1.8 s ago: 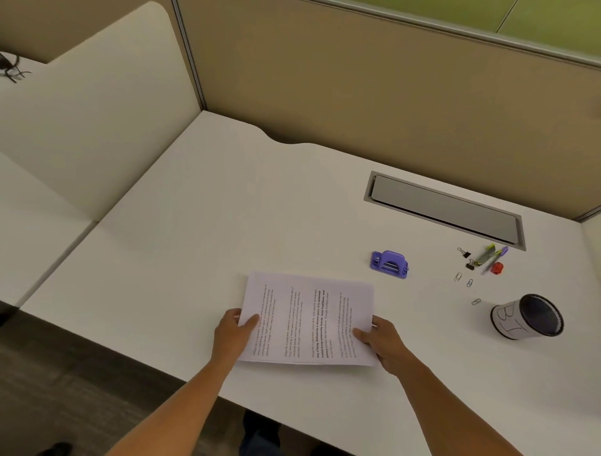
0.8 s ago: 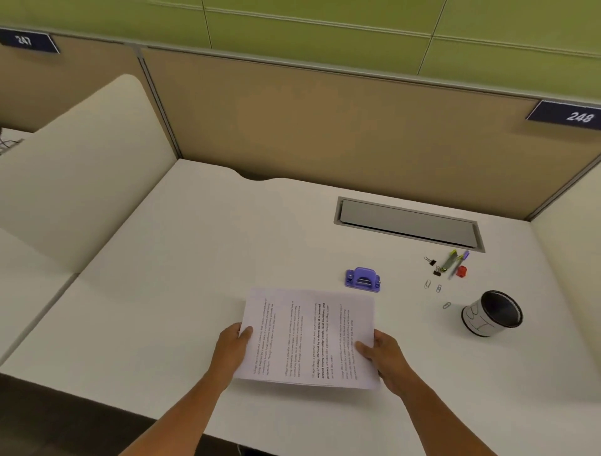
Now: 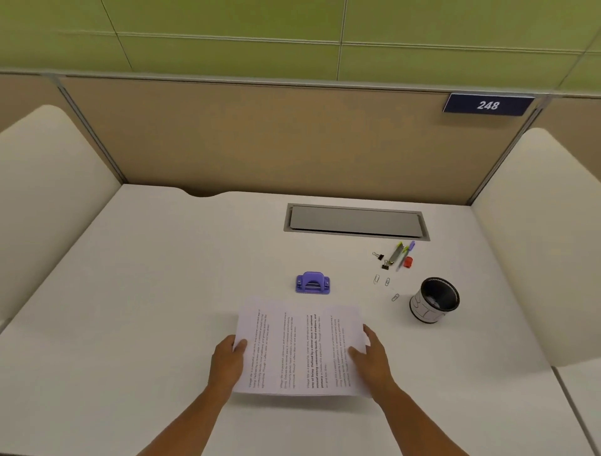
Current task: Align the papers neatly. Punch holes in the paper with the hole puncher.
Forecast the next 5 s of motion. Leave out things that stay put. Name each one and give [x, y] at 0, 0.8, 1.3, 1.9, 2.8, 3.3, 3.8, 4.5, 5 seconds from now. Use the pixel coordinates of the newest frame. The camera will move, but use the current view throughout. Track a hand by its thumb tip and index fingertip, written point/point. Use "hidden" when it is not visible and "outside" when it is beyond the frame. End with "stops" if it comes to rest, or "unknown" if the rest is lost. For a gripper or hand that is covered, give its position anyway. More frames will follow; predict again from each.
stack of printed papers: [300, 349] [304, 332] [306, 333] [308, 332] [311, 325] [307, 317] stops
left hand: [243, 341]/[246, 346] [254, 319]/[258, 328] [257, 322]/[260, 326] [260, 305]/[261, 314] [261, 301]/[262, 309] [261, 289]/[262, 296] [261, 291]/[259, 294] [262, 276]/[256, 275] [297, 279]/[306, 257]
right hand: [349, 349]/[358, 328] [350, 332]/[354, 317] [353, 329]/[355, 313] [354, 322]/[356, 320] [356, 308]/[354, 313] [352, 305]/[352, 308] [353, 303]/[352, 307] [357, 303]/[360, 303] [324, 333]/[346, 314]

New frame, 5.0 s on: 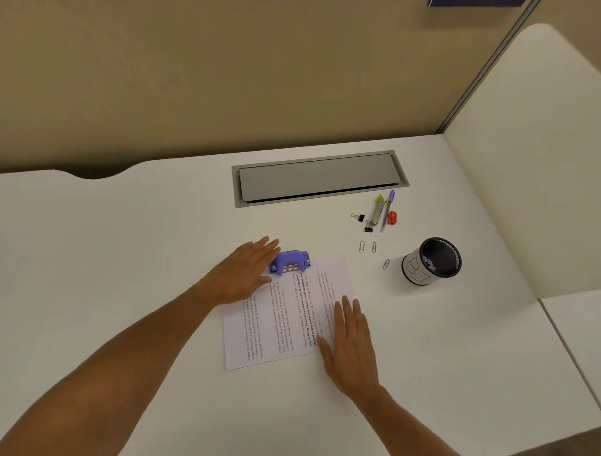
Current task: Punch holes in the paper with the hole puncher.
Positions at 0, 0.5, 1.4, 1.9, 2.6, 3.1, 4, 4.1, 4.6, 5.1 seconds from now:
left hand: [273, 276]/[277, 243] [278, 287]/[303, 253] [279, 283]/[302, 253] [281, 277]/[302, 254] [282, 282]/[302, 255] [246, 256]/[218, 240] [263, 338]/[217, 319] stops
right hand: [321, 334]/[339, 304] [295, 366]/[317, 328] [295, 366]/[317, 329] [295, 367]/[317, 330] [296, 366]/[316, 329] [297, 367]/[315, 330] [349, 273]/[368, 263] [344, 272]/[361, 268] [337, 275]/[344, 279] [347, 291]/[351, 293]

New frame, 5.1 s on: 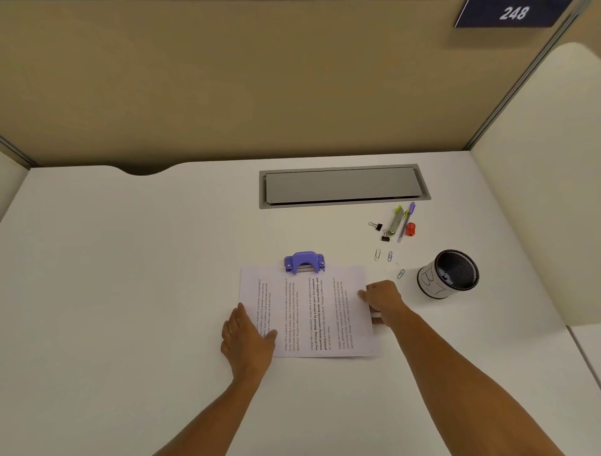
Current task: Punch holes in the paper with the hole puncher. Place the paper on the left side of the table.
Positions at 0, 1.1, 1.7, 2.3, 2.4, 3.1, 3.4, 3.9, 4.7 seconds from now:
stack of printed papers: [306, 311] [302, 339] [284, 314] [276, 320] [275, 322] [276, 320] [288, 318] [293, 315] [297, 306]
left hand: [274, 329]/[236, 306] [249, 355]/[210, 369] [243, 343]/[227, 322] [245, 332]/[247, 319] [242, 334]/[245, 321] [236, 334]/[239, 321] [242, 338]/[244, 317] [243, 338]/[247, 327] [251, 333]/[259, 319]
right hand: [359, 296]/[362, 298] [368, 340]/[365, 343] [362, 338]/[356, 340] [322, 320]/[329, 277] [312, 320]/[323, 278] [324, 333]/[309, 321] [323, 335]/[316, 316] [331, 328]/[325, 314] [334, 331]/[326, 317]

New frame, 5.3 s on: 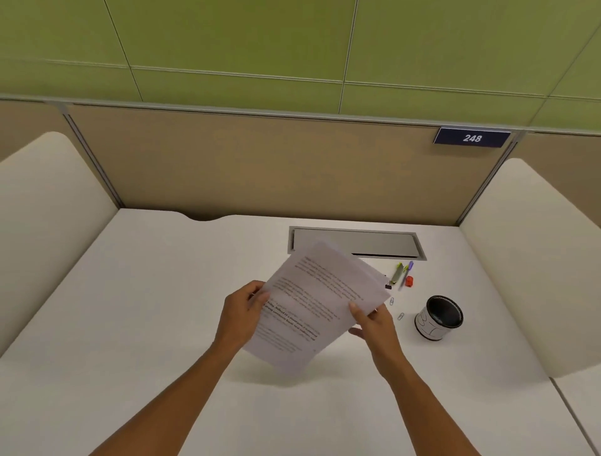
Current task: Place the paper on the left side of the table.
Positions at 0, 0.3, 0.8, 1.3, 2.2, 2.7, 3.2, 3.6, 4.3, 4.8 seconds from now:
stack of printed papers: [311, 305] [288, 320] [300, 314] [302, 315] [301, 320] [291, 312] [247, 322] [203, 340] [173, 343] [163, 345]
left hand: [267, 292]/[273, 292] [272, 288]/[281, 292] [257, 307]/[227, 280] [263, 323]/[260, 310] [262, 327]/[257, 314] [252, 318]/[249, 311] [204, 339]/[206, 333] [172, 377]/[169, 370] [134, 379]/[133, 373] [129, 379]/[127, 374]
right hand: [350, 304]/[356, 292] [343, 310]/[354, 287] [354, 314]/[347, 308] [349, 318]/[341, 310] [346, 328]/[342, 320] [341, 314]/[335, 310] [306, 309]/[304, 308] [248, 327]/[243, 334] [221, 336]/[222, 340] [212, 331]/[211, 335]

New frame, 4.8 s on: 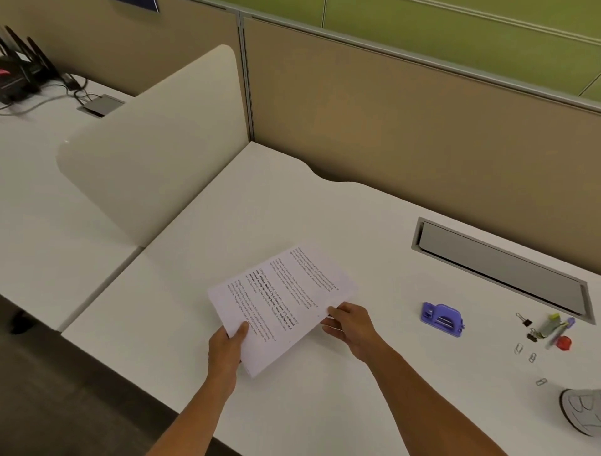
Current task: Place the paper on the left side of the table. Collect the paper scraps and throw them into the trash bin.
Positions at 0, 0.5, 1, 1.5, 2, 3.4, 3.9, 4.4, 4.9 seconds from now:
stack of printed papers: [279, 303] [273, 301] [269, 293] [269, 291] [267, 289] [278, 290] stops
left hand: [246, 324]/[243, 317] [244, 328]/[244, 321] [249, 334]/[249, 328] [248, 332]/[248, 330] [249, 325]/[243, 338] [383, 431]/[353, 377] [408, 435]/[393, 373] [374, 403]/[355, 354] [373, 402]/[354, 353]
right hand: [329, 311]/[327, 314] [318, 300]/[313, 297] [315, 292]/[309, 292] [319, 294]/[314, 293] [350, 295]/[349, 295] [422, 424]/[455, 397] [401, 423]/[420, 382] [390, 412]/[406, 375] [392, 413]/[422, 392]

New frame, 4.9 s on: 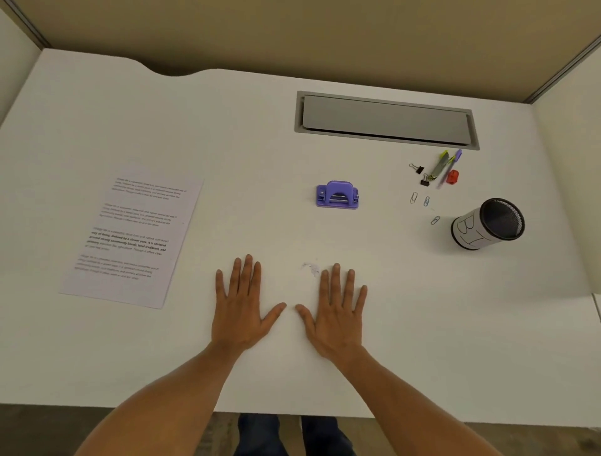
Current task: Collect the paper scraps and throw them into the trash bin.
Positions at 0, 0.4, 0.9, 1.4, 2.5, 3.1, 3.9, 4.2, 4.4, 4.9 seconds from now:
small paper scraps: [312, 268] [312, 268] [306, 270] [303, 269] [442, 216] [506, 215] hidden hidden hidden hidden
right hand: [301, 305]/[330, 274] [306, 282]/[328, 245] [306, 282]/[302, 246] [303, 266]/[299, 260] [433, 215]/[423, 212] [510, 216]/[504, 215] [476, 210]/[475, 202] [323, 289]/[333, 267] [304, 286]/[321, 261] [303, 276]/[302, 261]

